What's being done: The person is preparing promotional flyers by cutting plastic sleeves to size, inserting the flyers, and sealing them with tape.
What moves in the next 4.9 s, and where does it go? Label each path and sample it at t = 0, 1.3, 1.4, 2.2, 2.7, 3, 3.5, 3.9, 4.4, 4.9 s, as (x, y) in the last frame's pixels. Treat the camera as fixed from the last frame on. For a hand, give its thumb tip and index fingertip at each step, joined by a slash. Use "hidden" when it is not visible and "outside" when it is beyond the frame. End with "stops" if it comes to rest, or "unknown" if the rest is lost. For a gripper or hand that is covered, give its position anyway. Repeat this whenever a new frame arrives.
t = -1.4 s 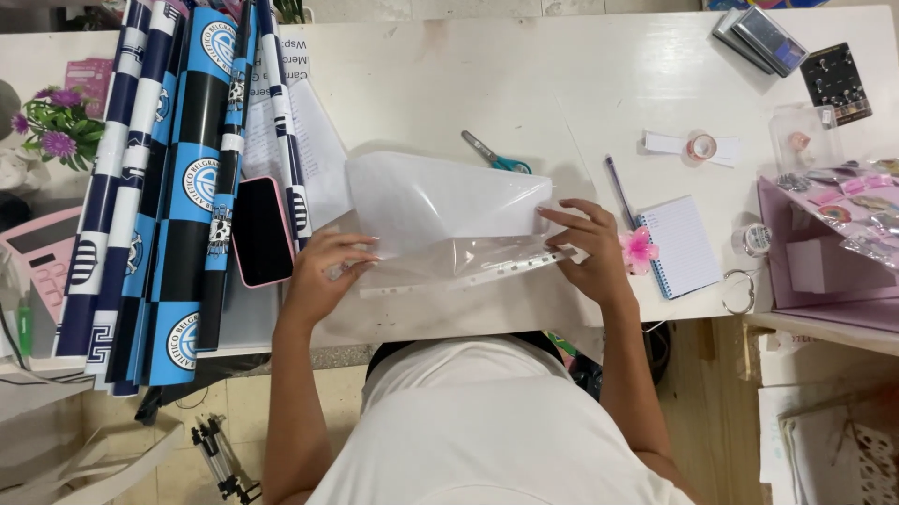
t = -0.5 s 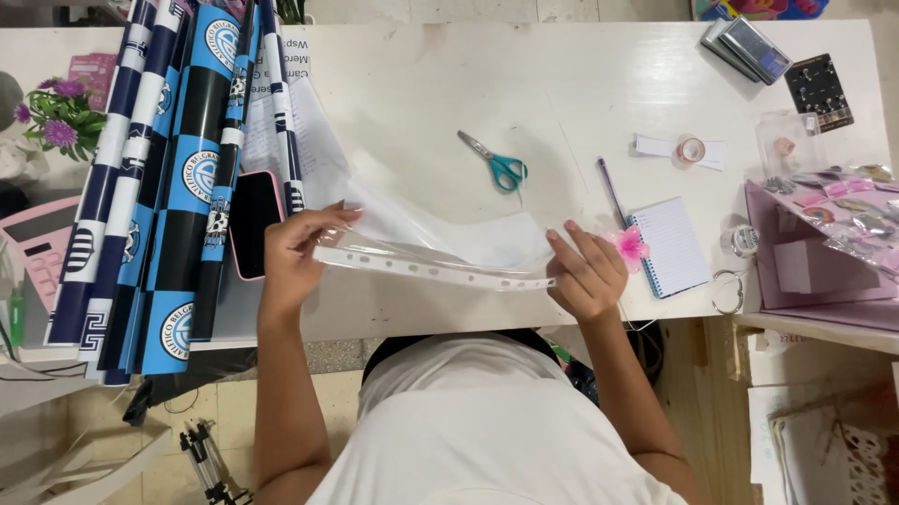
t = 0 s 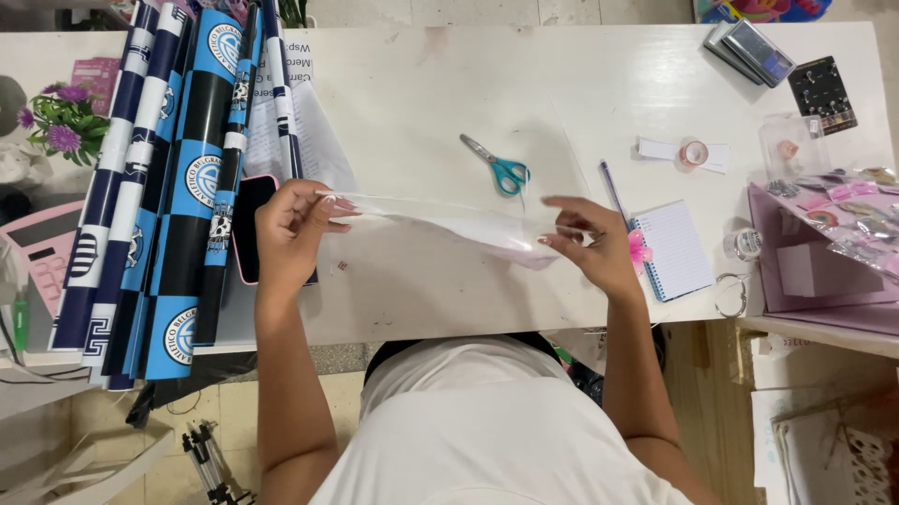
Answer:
clear plastic sleeve with white flyer: (442, 224) (449, 149) (445, 160) (444, 195) (453, 194) (458, 191) (456, 186) stops
left hand: (327, 197)/(332, 199) (343, 175)/(350, 174) (349, 202)/(360, 197) (355, 236)/(361, 243) (373, 240)/(373, 238) (372, 231)/(374, 229) (369, 220)/(369, 222) (370, 222)/(362, 223) (367, 218)/(362, 224) (363, 213)/(358, 221)
right hand: (542, 239)/(545, 207) (552, 184)/(548, 183) (538, 205)/(535, 203) (532, 243)/(520, 237) (536, 241)/(524, 237) (544, 239)/(535, 231) (538, 229)/(539, 226) (539, 227)/(546, 226) (539, 220)/(545, 225) (540, 218)/(546, 225)

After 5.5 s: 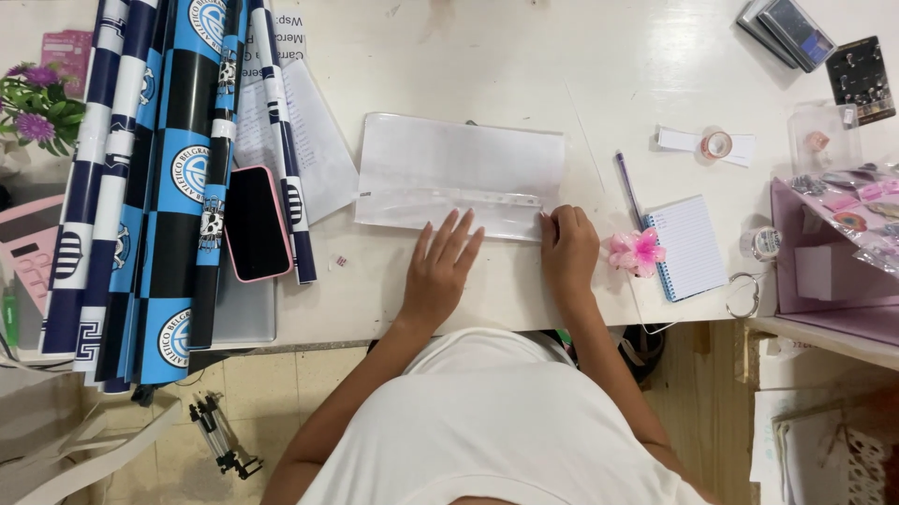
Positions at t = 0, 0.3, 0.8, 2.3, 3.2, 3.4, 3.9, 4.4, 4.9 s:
clear plastic sleeve with white flyer: (461, 177) (464, 174) (467, 173) (469, 171) (473, 170) (474, 166) (470, 153) stops
left hand: (468, 251)/(480, 229) (476, 258)/(475, 217) (440, 220)/(448, 192) (446, 250)/(463, 230) (434, 224)/(441, 192) (434, 223)/(439, 192) (435, 217)/(435, 184) (433, 212)/(435, 175) (430, 207)/(441, 183)
right hand: (547, 214)/(553, 223) (547, 216)/(555, 224) (555, 214)/(560, 220) (462, 255)/(483, 204) (480, 230)/(470, 221) (480, 225)/(472, 216) (475, 206)/(466, 197) (474, 214)/(461, 201) (474, 211)/(466, 187)

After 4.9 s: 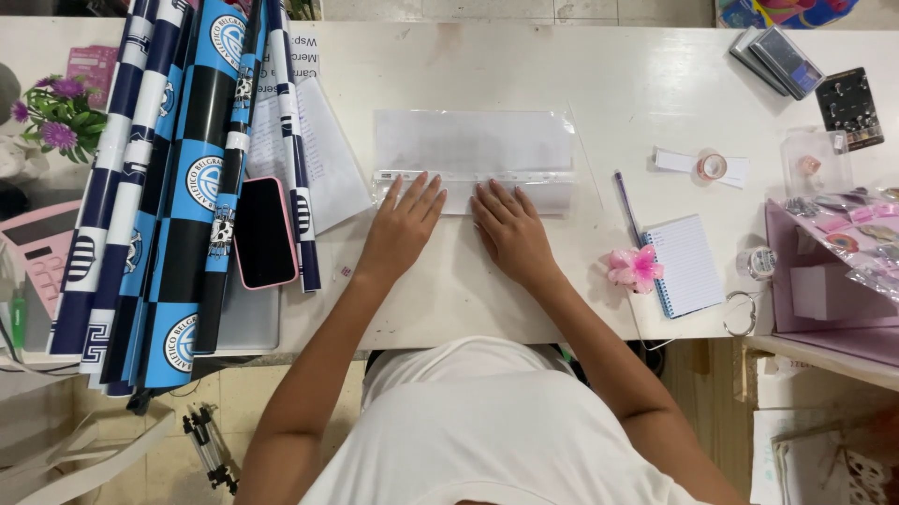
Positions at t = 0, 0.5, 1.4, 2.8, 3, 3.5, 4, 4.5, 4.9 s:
clear plastic sleeve with white flyer: (473, 164) (476, 165) (464, 220) (480, 215) (479, 213) (489, 211) (483, 243) (476, 248) (477, 247)
left hand: (434, 219)/(445, 195) (445, 216)/(452, 203) (421, 269)/(435, 254) (488, 272)/(500, 241) (498, 250)/(522, 219) (528, 257)/(535, 217) (519, 274)/(519, 237) (505, 288)/(506, 249) (493, 272)/(494, 235)
right hand: (477, 223)/(470, 200) (473, 219)/(467, 197) (487, 266)/(472, 236) (490, 288)/(498, 236) (493, 287)/(503, 236) (527, 273)/(538, 233) (509, 262)/(513, 223) (496, 283)/(502, 234) (496, 276)/(505, 229)

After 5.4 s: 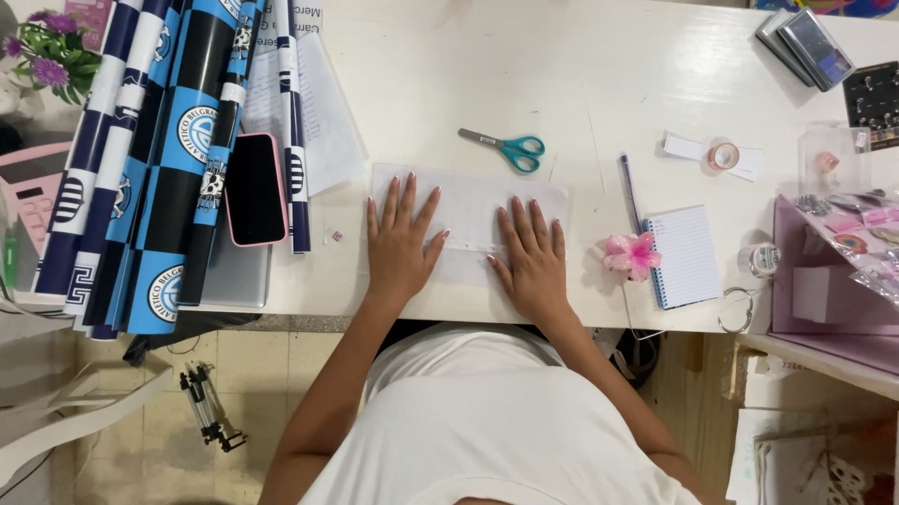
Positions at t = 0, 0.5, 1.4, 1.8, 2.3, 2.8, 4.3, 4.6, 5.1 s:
clear plastic sleeve with white flyer: (469, 227) (465, 219) (466, 192) (466, 189) (502, 275) stops
teal-handled scissors: (506, 146) (506, 146) (505, 155) (505, 181) (514, 190) stops
left hand: (446, 230)/(440, 190) (462, 230)/(460, 192) (492, 219)/(491, 178) (486, 211)/(468, 165) (527, 233)/(533, 190) (666, 322)/(712, 295) outside outside (619, 480)/(655, 453)
right hand: (488, 256)/(499, 211) (487, 245)/(502, 199) (516, 179)/(518, 183) (511, 209)/(516, 214) (532, 236)/(541, 210) (672, 323)/(692, 300) outside outside (621, 478)/(660, 443)

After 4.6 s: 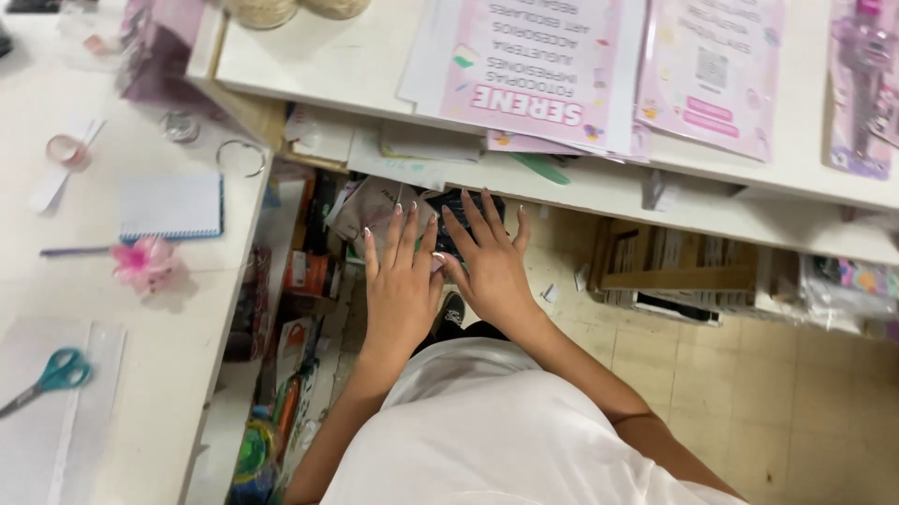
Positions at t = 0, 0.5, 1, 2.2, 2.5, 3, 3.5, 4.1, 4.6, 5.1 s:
left hand: (441, 271)/(436, 219) (321, 344)/(276, 315) (283, 475)/(217, 495) outside outside outside outside outside outside outside
right hand: (438, 252)/(444, 211) (295, 355)/(267, 308) (285, 429)/(238, 406) outside outside outside outside outside outside outside

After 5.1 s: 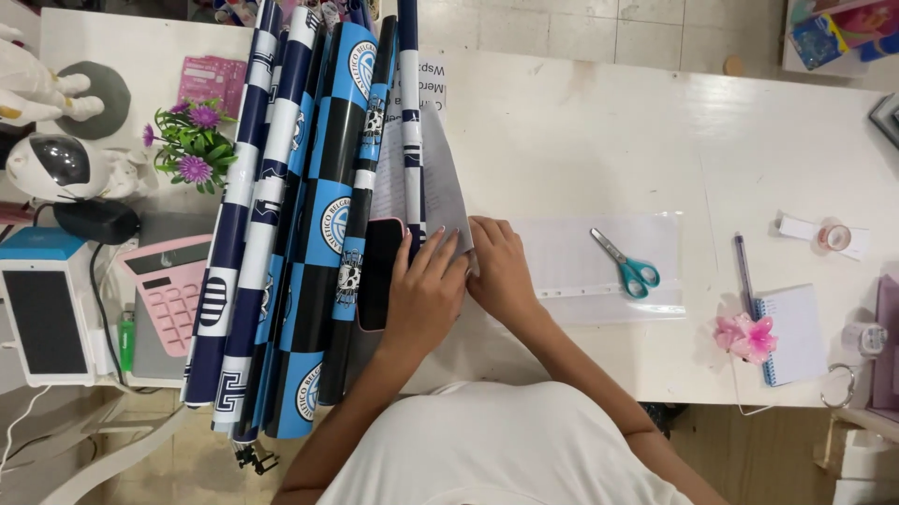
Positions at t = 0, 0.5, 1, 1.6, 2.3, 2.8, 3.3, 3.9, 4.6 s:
clear tape roll: hidden (544, 265) (633, 310) (662, 280) (655, 285) stops
left hand: (467, 271)/(470, 257) (537, 299)/(533, 254) (643, 334)/(653, 307) (659, 284)/(679, 254) (652, 295)/(667, 273) (655, 289)/(668, 274) (647, 278)/(664, 279) (632, 279)/(656, 289) (643, 285)/(671, 301)
right hand: (480, 270)/(461, 227) (530, 284)/(558, 253) (622, 316)/(619, 316) (670, 299)/(652, 286) (656, 305)/(640, 291) (675, 313)/(646, 297) (669, 303)/(640, 288) (677, 308)/(644, 293) (671, 304)/(642, 294)

